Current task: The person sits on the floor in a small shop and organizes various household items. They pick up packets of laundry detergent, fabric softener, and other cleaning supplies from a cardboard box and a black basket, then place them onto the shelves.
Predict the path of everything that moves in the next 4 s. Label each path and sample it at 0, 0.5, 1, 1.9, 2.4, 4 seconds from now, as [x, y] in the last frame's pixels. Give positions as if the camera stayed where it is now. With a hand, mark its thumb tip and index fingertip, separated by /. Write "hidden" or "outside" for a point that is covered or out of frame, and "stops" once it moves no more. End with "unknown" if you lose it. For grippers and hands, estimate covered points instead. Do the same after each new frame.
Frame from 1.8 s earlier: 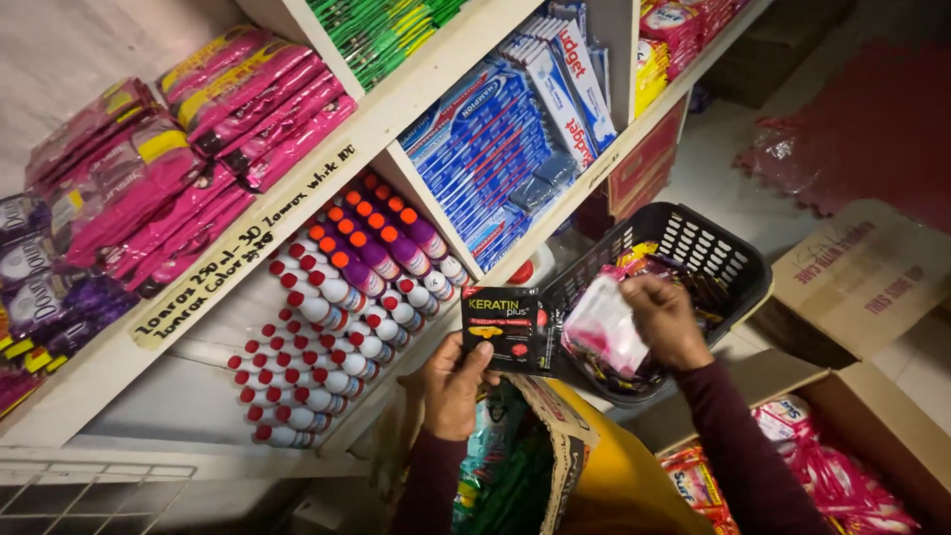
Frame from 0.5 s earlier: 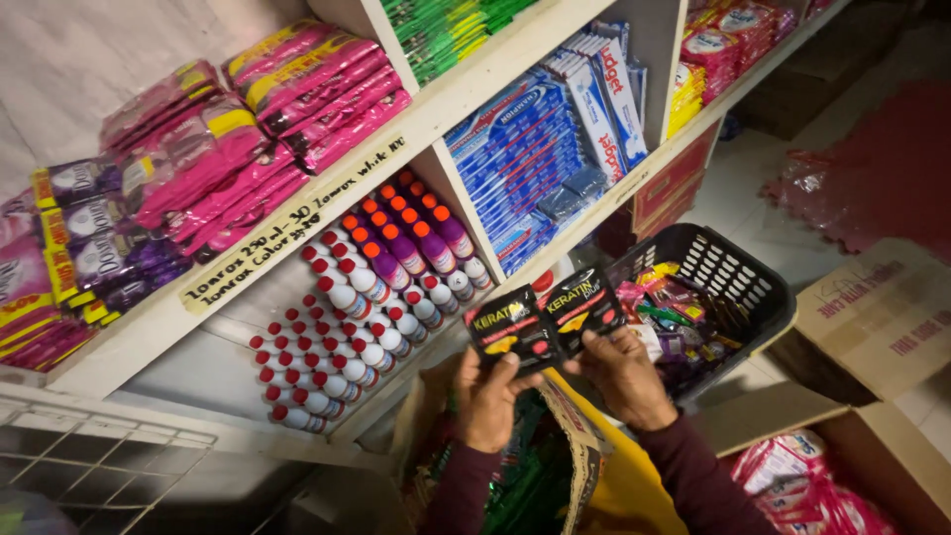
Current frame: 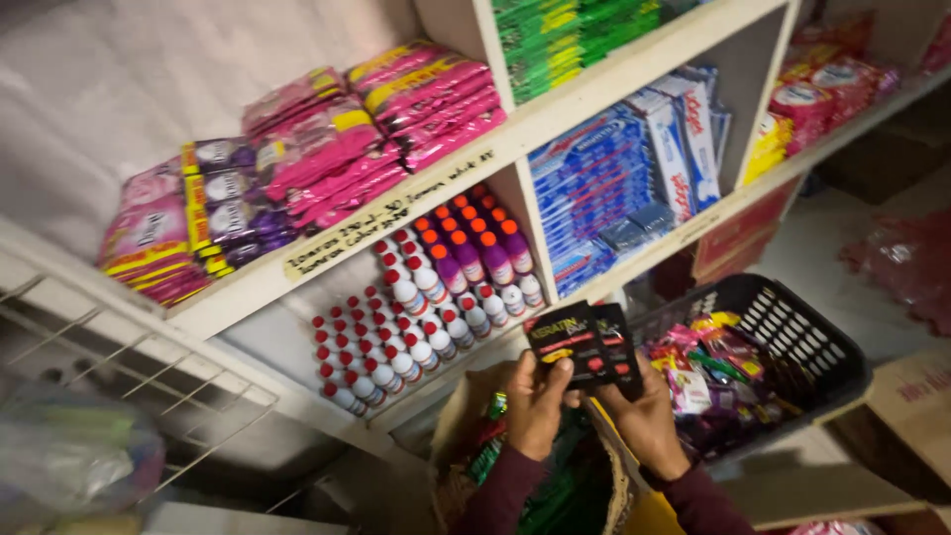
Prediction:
black Keratin Plus sachets: [576, 348] [578, 335] [581, 357] [788, 429] [804, 464] [743, 445]
torn cardboard box of green sachets: [528, 461] [528, 461] [528, 461] [548, 474] [544, 487] [543, 483]
left hand: [567, 362]/[565, 357] [560, 360]/[556, 352] [542, 354]/[538, 327] [531, 399]/[524, 379] [487, 442]/[478, 422] [540, 502]/[541, 438]
right hand: [598, 379]/[600, 356] [587, 390]/[594, 344] [586, 377]/[585, 365] [795, 418]/[788, 426] [783, 450]/[782, 454] [726, 497]/[727, 489]

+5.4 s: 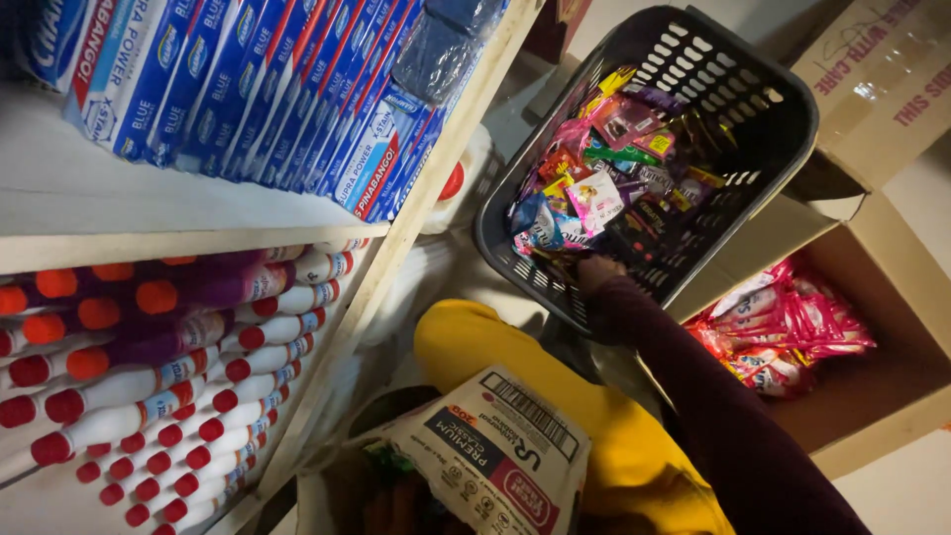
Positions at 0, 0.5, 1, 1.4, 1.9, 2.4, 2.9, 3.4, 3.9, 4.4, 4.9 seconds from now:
blue Downy sachet: [547, 227] [542, 224] [551, 242] [491, 391] outside outside outside outside outside outside outside
torn cardboard box of green sachets: hidden hidden [447, 505] outside outside stops
right hand: [583, 286]/[585, 278] [553, 251]/[566, 235] [604, 292]/[575, 260] outside outside outside unknown

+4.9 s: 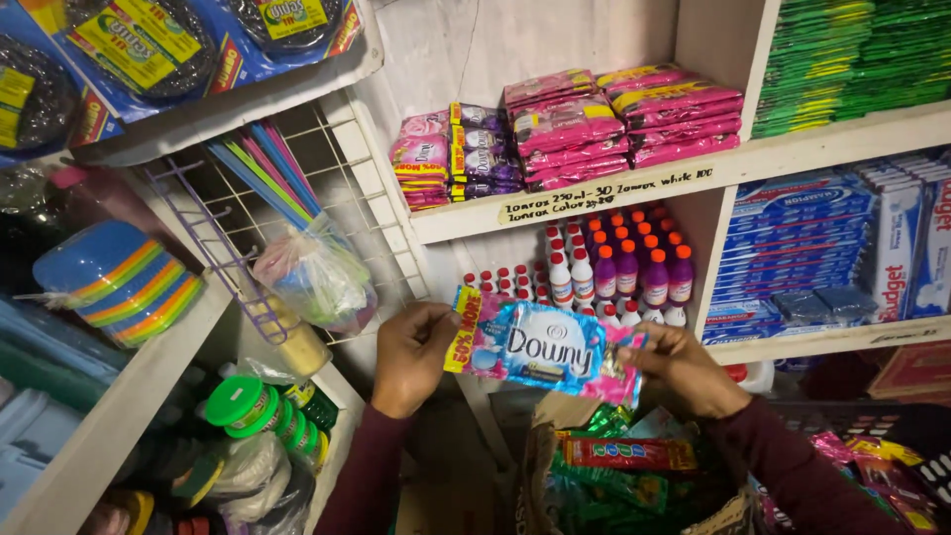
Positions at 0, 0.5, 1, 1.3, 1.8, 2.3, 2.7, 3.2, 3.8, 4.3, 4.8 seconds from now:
blue Downy sachet: [545, 349] [555, 317] [518, 240] [448, 184] [410, 120] [410, 148] [410, 147] [430, 131] stops
torn cardboard box of green sachets: [632, 473] [632, 473] [632, 473] [632, 473] [632, 473] [632, 473] [632, 473] [632, 473] [632, 473] [660, 448] [646, 452]
left hand: [454, 320]/[458, 323] [457, 322]/[447, 303] [453, 315]/[453, 281] [405, 268]/[405, 244] [407, 177]/[394, 163] [406, 179]/[398, 167] [411, 177]/[401, 167] [433, 205]/[420, 187] [601, 349]/[608, 317] [674, 409]/[681, 374] [652, 406]/[655, 381]
right hand: [623, 355]/[617, 347] [637, 289]/[656, 306] [605, 183]/[608, 187] [508, 109]/[518, 102] [440, 49]/[442, 47] [425, 101]/[432, 87] [434, 114]/[432, 98] [494, 132]/[476, 119] [862, 386]/[850, 375] outside [760, 515]/[790, 493]

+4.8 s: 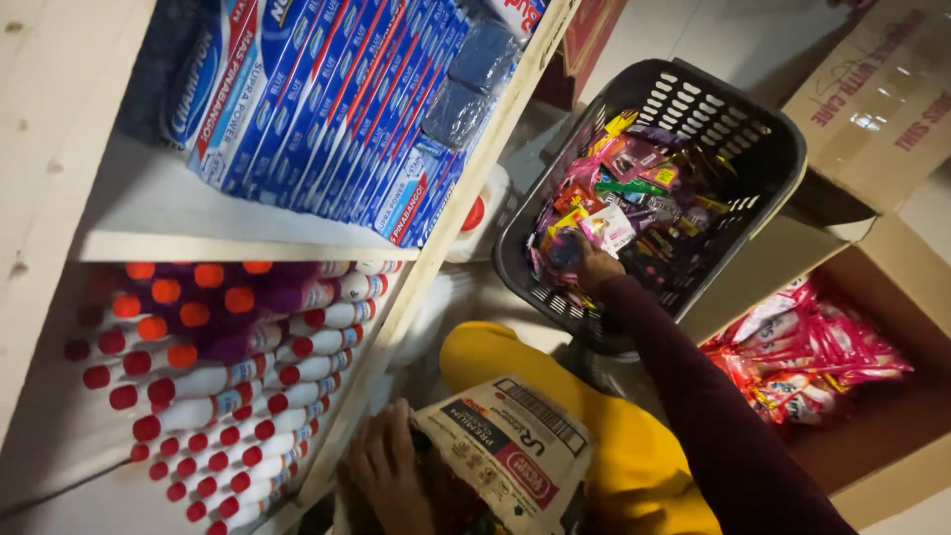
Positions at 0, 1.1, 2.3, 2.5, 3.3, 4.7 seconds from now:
blue Downy sachet: [562, 250] [602, 313] outside outside outside hidden
torn cardboard box of green sachets: [468, 468] outside outside stops
left hand: [426, 441]/[400, 403] outside/[399, 498] outside outside outside unknown
right hand: [576, 275]/[579, 229] [648, 297]/[609, 249] [482, 520]/[418, 508] outside outside unknown

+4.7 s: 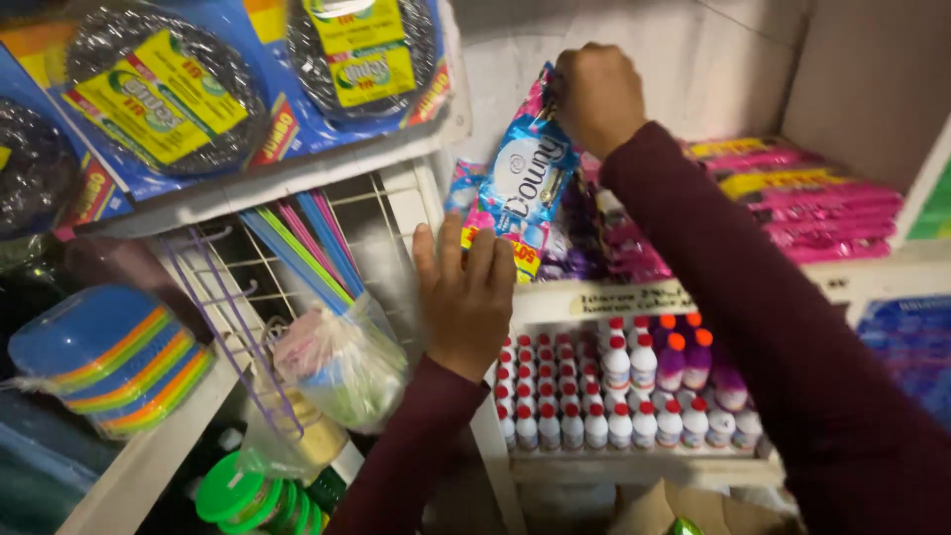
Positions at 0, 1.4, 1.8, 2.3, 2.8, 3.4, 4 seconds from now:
blue Downy sachet: [525, 175] [499, 220] [486, 210] [552, 232] hidden hidden hidden
torn cardboard box of green sachets: [691, 516] [691, 516] [691, 516] [691, 516] [691, 516] outside outside
left hand: [504, 259]/[500, 243] [492, 243]/[477, 235] [494, 237]/[473, 216] [600, 387]/[609, 350] [739, 529]/[746, 476] outside/[738, 501] outside/[725, 497]
right hand: [558, 84]/[567, 84] [471, 181]/[474, 179] [470, 170]/[484, 174] [709, 308]/[689, 251] outside outside outside

